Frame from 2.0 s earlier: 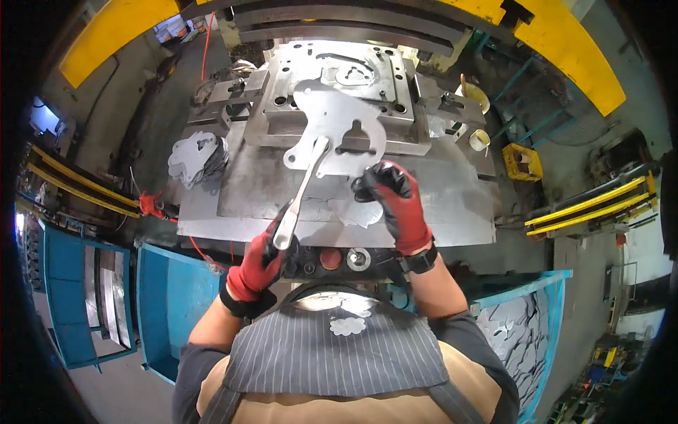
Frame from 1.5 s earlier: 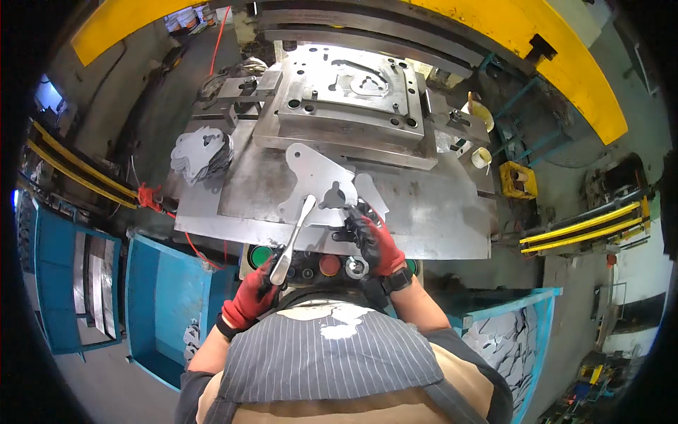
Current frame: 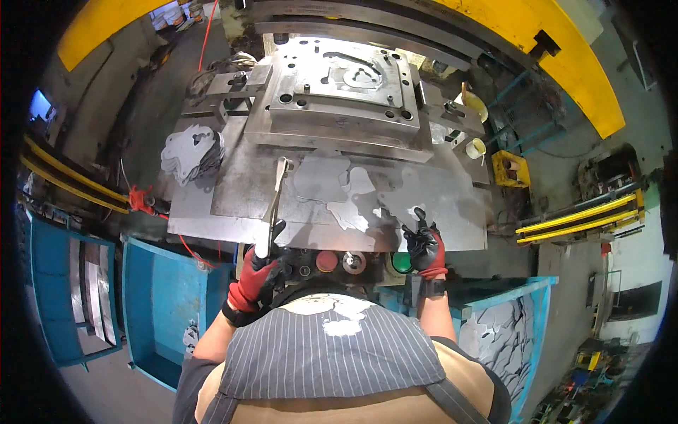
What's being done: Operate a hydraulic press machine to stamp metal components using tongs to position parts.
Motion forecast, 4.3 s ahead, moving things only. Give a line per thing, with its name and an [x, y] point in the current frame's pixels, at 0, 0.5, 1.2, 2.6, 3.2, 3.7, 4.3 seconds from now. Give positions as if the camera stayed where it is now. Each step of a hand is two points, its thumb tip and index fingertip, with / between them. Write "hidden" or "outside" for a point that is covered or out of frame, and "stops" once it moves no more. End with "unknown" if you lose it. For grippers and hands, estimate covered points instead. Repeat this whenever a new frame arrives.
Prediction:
metal locking tongs: [272, 205] [269, 208] [266, 204] [264, 207] [255, 213] [250, 211] [241, 202]
stamped metal plate with holes: [413, 198] [441, 196] [436, 186] [432, 192] [451, 174] stops
flat metal plate blank: [352, 199] [352, 199] [352, 199] [352, 199] [352, 199] [359, 202] [342, 230]
left hand: [273, 262]/[265, 247] [274, 263]/[269, 251] [268, 263]/[262, 248] [267, 263]/[261, 250] [265, 268]/[255, 252] [258, 263]/[251, 251] [266, 250]/[256, 228]
right hand: [427, 230]/[420, 216] [450, 227]/[445, 223] [447, 226]/[444, 216] [450, 218]/[449, 210] [379, 211]/[399, 185] [374, 212]/[394, 187] [367, 222]/[360, 205]

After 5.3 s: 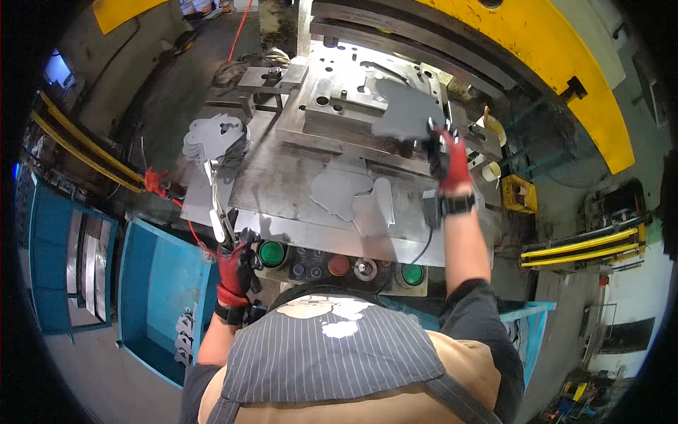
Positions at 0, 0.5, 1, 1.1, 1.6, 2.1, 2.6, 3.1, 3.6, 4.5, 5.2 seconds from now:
metal locking tongs: [215, 199] [205, 220] [200, 211] [195, 223] hidden hidden hidden [217, 219] [368, 100] [375, 101] [363, 88]
flat metal plate blank: [406, 111] [384, 80] [389, 86] stops
left hand: [248, 238]/[237, 216] [237, 253]/[238, 246] [233, 248]/[228, 234] [224, 254]/[227, 248] [259, 257]/[258, 254] [266, 257]/[264, 251] [251, 254]/[251, 254] [233, 242]/[232, 231] [367, 113]/[366, 119] [364, 111]/[361, 120] [357, 98]/[367, 103]
right hand: [442, 128]/[436, 125] [401, 87]/[413, 92] [451, 112]/[459, 106] [475, 166]/[480, 159] [418, 280]/[421, 271] [413, 276]/[414, 274] [415, 272]/[413, 270] [428, 242]/[435, 234] [422, 232]/[432, 227] [451, 213]/[455, 206] [425, 228]/[432, 218]

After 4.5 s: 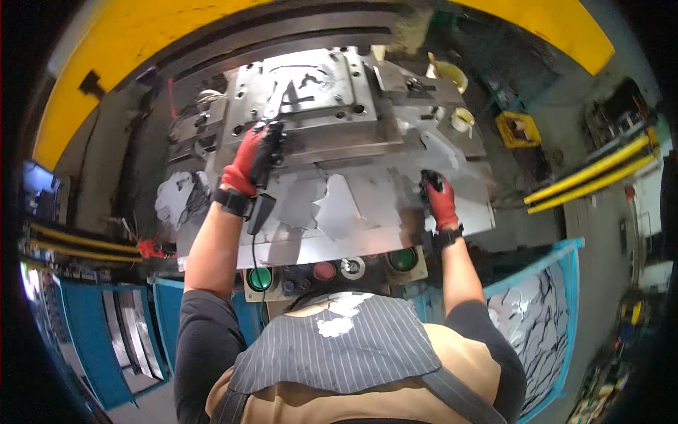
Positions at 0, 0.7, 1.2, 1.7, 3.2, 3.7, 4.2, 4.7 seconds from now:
metal locking tongs: [282, 108] [263, 102] [288, 101] [263, 91] [179, 205] [163, 218] [216, 208] [215, 211]
flat metal plate blank: [303, 84] [303, 84] [303, 84] [303, 84] [174, 177] [177, 188] stops
left hand: [274, 123]/[277, 132] [262, 114]/[273, 114] [292, 110]/[294, 122] [269, 97]/[275, 104] [189, 218]/[193, 218] [185, 240]/[193, 241] [239, 227]/[237, 218] [235, 235]/[232, 226]
right hand: [425, 182]/[429, 173] [400, 208]/[405, 194] [401, 207]/[405, 194] [401, 208]/[405, 195] [401, 205]/[405, 194] [361, 218]/[380, 187] [344, 235]/[365, 195] [342, 237]/[362, 192]

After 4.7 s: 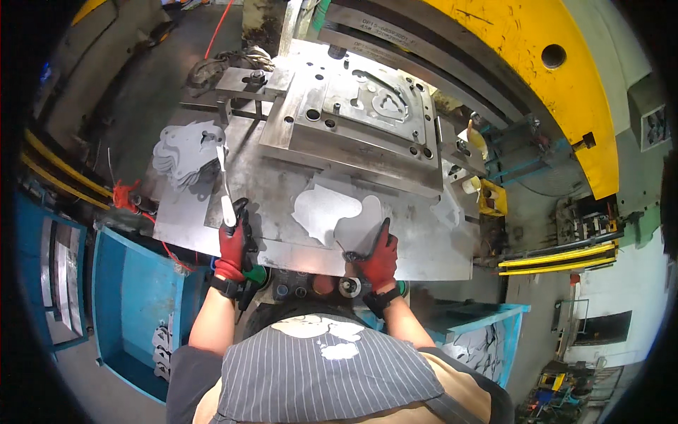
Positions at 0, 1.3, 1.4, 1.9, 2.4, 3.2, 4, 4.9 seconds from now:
metal locking tongs: [225, 185] [258, 195] [257, 195] [243, 201] [269, 213] [257, 199] [247, 195] [178, 256]
flat metal plate blank: [358, 227] [344, 223] [344, 223] [366, 215] [335, 228] [407, 145] [386, 101] [386, 101]
left hand: [240, 221]/[238, 209] [297, 245]/[303, 227] [298, 245]/[304, 228] [285, 241]/[278, 219] [298, 258]/[288, 240] [270, 237]/[265, 223] [262, 229]/[261, 215] [196, 269]/[199, 265]
right hand: [355, 257]/[391, 222] [373, 259]/[360, 246] [374, 257]/[363, 243] [392, 246]/[386, 241] [352, 256]/[344, 244] [440, 176]/[430, 172] [418, 102]/[425, 101] [399, 290]/[399, 281]

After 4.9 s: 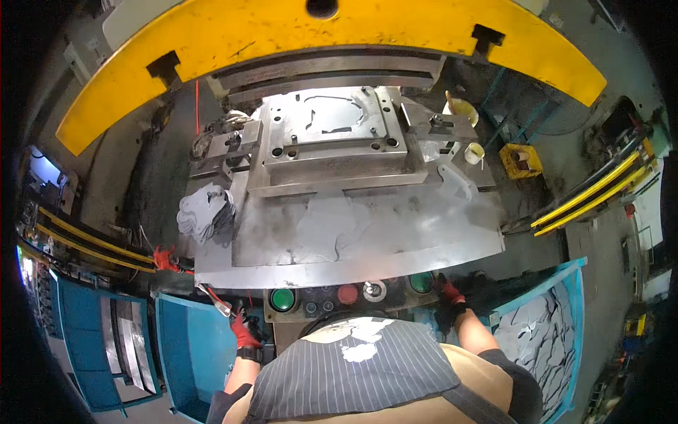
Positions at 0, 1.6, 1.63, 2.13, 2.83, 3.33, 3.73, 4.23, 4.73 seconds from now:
metal locking tongs: [218, 303] hidden hidden [239, 258] [315, 135] [299, 128] [318, 125] [306, 125] [306, 127]
left hand: [236, 310]/[239, 307] [269, 307]/[267, 305] [268, 309]/[266, 306] [259, 294]/[257, 283] [320, 151]/[320, 155] [306, 138]/[312, 142] [318, 134]/[321, 137] [312, 135]/[310, 133] [318, 129]/[321, 133]
right hand: [432, 281]/[432, 272] [420, 280]/[423, 273] [422, 278]/[423, 274] [414, 257]/[422, 246] [416, 248]/[425, 241] stops

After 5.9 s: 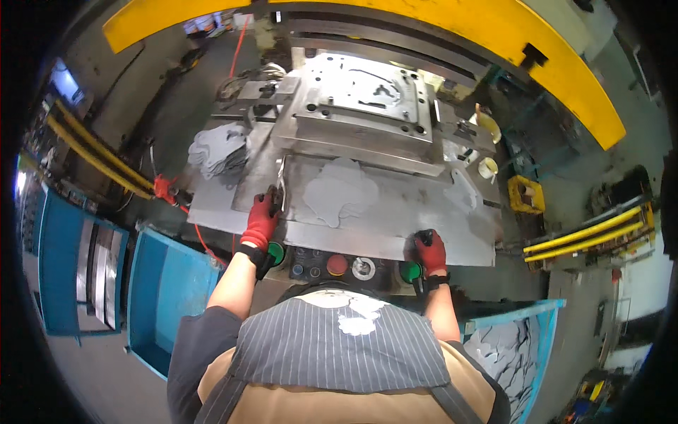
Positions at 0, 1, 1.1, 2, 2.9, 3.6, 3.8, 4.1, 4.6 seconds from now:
stamped metal plate with holes: [462, 191] [451, 184] [455, 182] [407, 210] [392, 208] [397, 225] hidden hidden hidden
left hand: [280, 211]/[272, 190] [275, 232]/[268, 211] [281, 232]/[276, 211] [367, 249]/[378, 235] [360, 255]/[376, 232] [349, 248]/[356, 234] [343, 240]/[348, 228] [331, 242]/[337, 234] [288, 227]/[271, 208]
right hand: [417, 240]/[424, 235] [455, 204]/[471, 181] [461, 201]/[475, 184] [457, 251]/[448, 231] [430, 246]/[424, 231] [419, 209]/[413, 204] [378, 230]/[372, 221] [326, 251]/[318, 244] [335, 239]/[327, 238]

